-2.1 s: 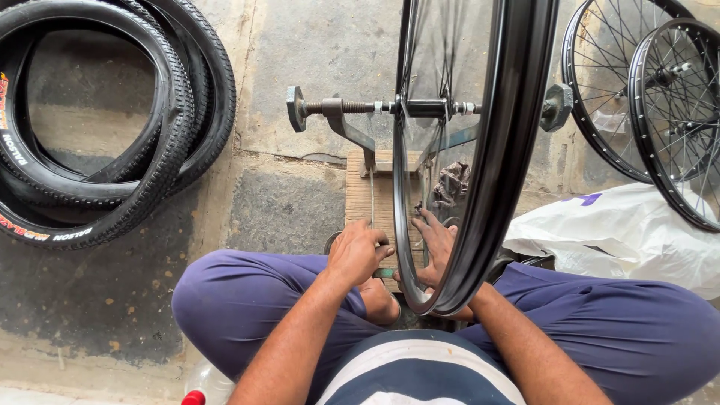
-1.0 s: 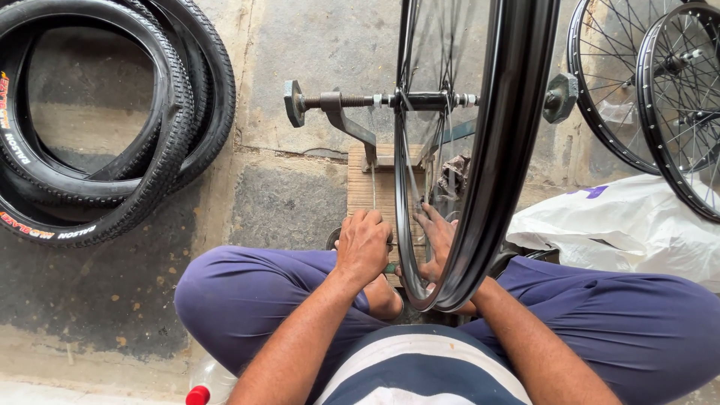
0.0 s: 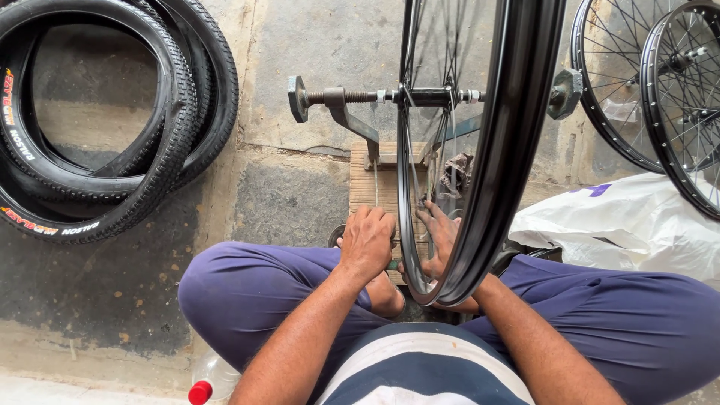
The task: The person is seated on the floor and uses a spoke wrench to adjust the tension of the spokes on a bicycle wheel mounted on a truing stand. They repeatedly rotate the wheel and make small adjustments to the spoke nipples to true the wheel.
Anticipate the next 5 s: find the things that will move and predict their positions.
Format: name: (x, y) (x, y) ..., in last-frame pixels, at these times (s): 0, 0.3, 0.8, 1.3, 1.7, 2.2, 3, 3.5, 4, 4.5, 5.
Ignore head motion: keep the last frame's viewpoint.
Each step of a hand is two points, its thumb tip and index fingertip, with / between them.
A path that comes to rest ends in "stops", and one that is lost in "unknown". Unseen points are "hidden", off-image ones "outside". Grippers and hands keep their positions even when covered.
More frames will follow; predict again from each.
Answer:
black spoked bicycle wheel: (452, 100) (452, 100) (452, 100) (452, 100) (455, 100) (454, 99) (460, 91) (482, 83) (489, 78) (485, 82) (480, 81)
small round metal spoke wrench: hidden hidden hidden hidden hidden hidden hidden (454, 232) (458, 231) (435, 228) (433, 227)
left hand: (381, 235)/(388, 231) (383, 234)/(389, 229) (382, 234)/(387, 229) (386, 249)/(387, 228) (415, 306)/(408, 280) (413, 304)/(409, 283) (397, 201)/(399, 190) (429, 208)/(429, 195) (433, 209)/(433, 198) (434, 210)/(432, 200) (429, 214)/(429, 203)
right hand: (403, 270)/(421, 210) (403, 269)/(422, 210) (403, 271)/(422, 212) (436, 278)/(439, 210) (434, 266)/(433, 224) (433, 252)/(438, 226) (449, 241)/(450, 232) (454, 232)/(451, 219) (455, 234)/(448, 220) (431, 228)/(431, 223) (425, 237)/(430, 228)

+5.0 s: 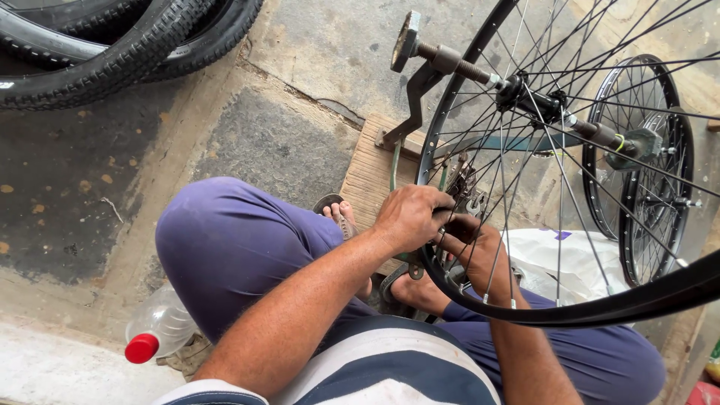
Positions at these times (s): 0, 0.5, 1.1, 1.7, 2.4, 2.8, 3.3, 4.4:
black spoked bicycle wheel: (538, 105) (533, 104) (530, 108) (528, 107) (524, 121) (590, 126) (544, 122) (559, 122)
small round metal spoke wrench: (446, 230) (448, 232) hidden hidden (420, 224) (449, 205) (454, 217) (453, 219)
left hand: (451, 217)/(450, 205) (446, 243)/(430, 221) (449, 209)/(445, 197) (442, 222)/(441, 212) (428, 220)/(436, 201) (549, 338)/(542, 295) (426, 297)/(435, 273) (444, 306)/(453, 282)
right hand: (436, 237)/(440, 229) (457, 235)/(457, 224) (436, 231)/(431, 224) (437, 237)/(437, 228) (429, 229)/(426, 217) (448, 213)/(449, 204) (465, 221)/(466, 211) (461, 227)/(458, 208)

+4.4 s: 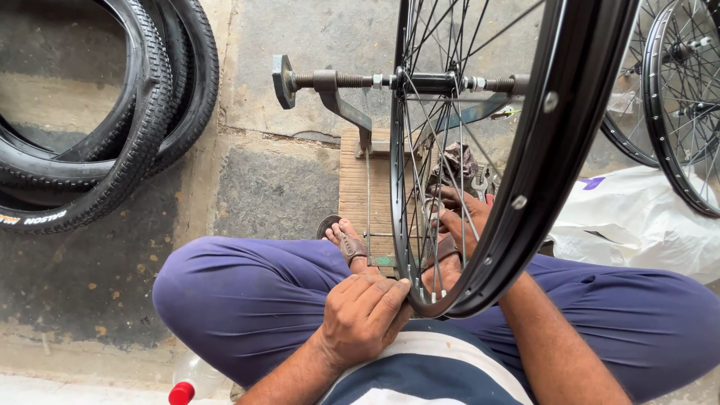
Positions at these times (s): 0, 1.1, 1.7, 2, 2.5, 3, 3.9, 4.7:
black spoked bicycle wheel: (461, 89) (461, 89) (461, 87) (467, 83) (457, 76) (460, 73) (465, 85) (460, 93)
small round metal spoke wrench: (433, 207) (402, 236) (423, 225) hidden hidden hidden hidden hidden
left hand: (409, 303)/(405, 280) (411, 307)/(408, 283) (401, 283)/(399, 268) (404, 206)/(408, 195) (411, 212)/(414, 190) (419, 233)/(426, 206) (408, 203)/(400, 176) (407, 203)/(401, 167)
right hand: (441, 213)/(437, 194) (397, 237)/(400, 225) (426, 226)/(417, 212) (422, 221)/(415, 210) (423, 223)/(422, 210) (436, 236)/(426, 213) (415, 221)/(407, 207) (403, 236)/(404, 218)

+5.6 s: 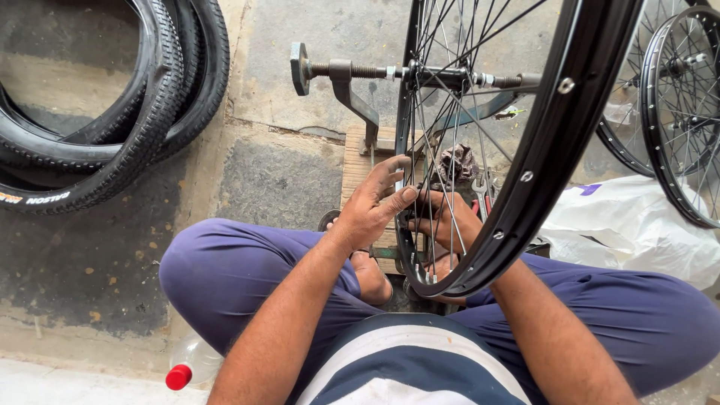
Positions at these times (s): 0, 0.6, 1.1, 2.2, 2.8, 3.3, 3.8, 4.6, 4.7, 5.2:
black spoked bicycle wheel: (467, 85) (469, 82) (469, 84) (468, 82) (458, 66) (442, 61) (431, 53) (460, 77) stops
left hand: (413, 188)/(407, 158) (434, 291)/(430, 267) (404, 283)/(407, 259) (407, 283)/(409, 259) (393, 258)/(395, 237) (377, 131)/(368, 120) (383, 119)/(373, 111) (379, 214)/(380, 208) (359, 210)/(358, 213) (351, 199)/(362, 210)
right hand: (406, 226)/(406, 206) (434, 195)/(436, 186) (438, 198)/(442, 189) (423, 219)/(426, 203) (419, 212)/(422, 197) (446, 150)/(447, 131) (476, 74)/(481, 44) (469, 85)/(476, 69) (468, 86)/(474, 65) (402, 260)/(415, 198)

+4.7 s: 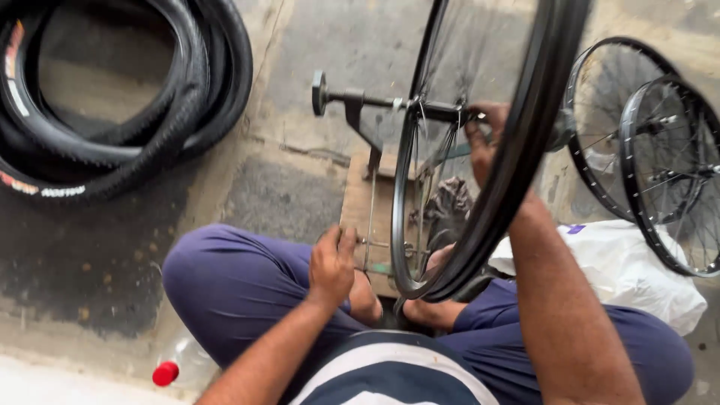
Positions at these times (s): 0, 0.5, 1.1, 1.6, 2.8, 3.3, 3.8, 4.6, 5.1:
black spoked bicycle wheel: (461, 116) (461, 116) (461, 116) (461, 116) (460, 99) stops
truing stand screw knob with yellow-green tie: (559, 130) (559, 130) (559, 130) (559, 130) (541, 122) (548, 123) (545, 131) (539, 129) (545, 133)
left hand: (358, 229)/(356, 233) (352, 219)/(361, 230) (349, 220)/(360, 231) (353, 226)/(360, 228) (469, 236)/(443, 204) (379, 76)/(354, 42) (353, 58)/(346, 58) (349, 52)/(344, 58) (348, 50)/(344, 56)
right hand: (466, 125)/(473, 107) (395, 284)/(412, 225) (388, 277)/(410, 223) (386, 269)/(412, 218) (511, 86)/(529, 86) (526, 83)/(539, 100) (503, 99)/(517, 101) (512, 101)/(532, 95) (514, 98)/(525, 98)

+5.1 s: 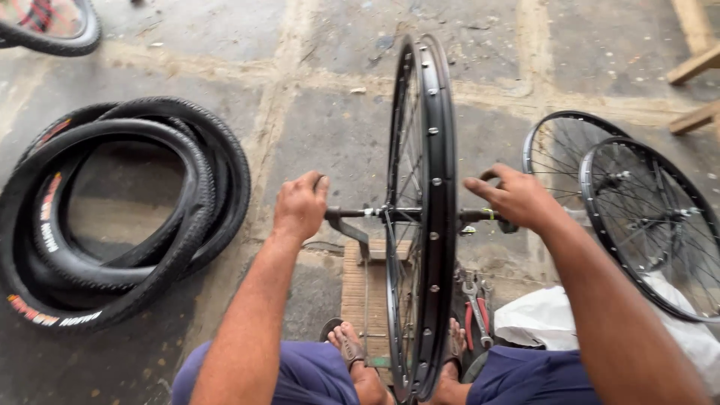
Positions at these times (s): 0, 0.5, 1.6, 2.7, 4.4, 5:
black spoked bicycle wheel: (419, 215) (419, 215) (419, 215) (424, 182) (675, 241) (675, 241)
left hand: (324, 177)/(322, 179) (324, 178)/(321, 179) (384, 145)/(380, 132) (532, 154)/(497, 79) unknown
right hand: (471, 193)/(484, 188) (469, 194)/(484, 189) (516, 193)/(494, 203) (526, 208)/(515, 189) (690, 345)/(715, 346) (584, 318)/(588, 314)

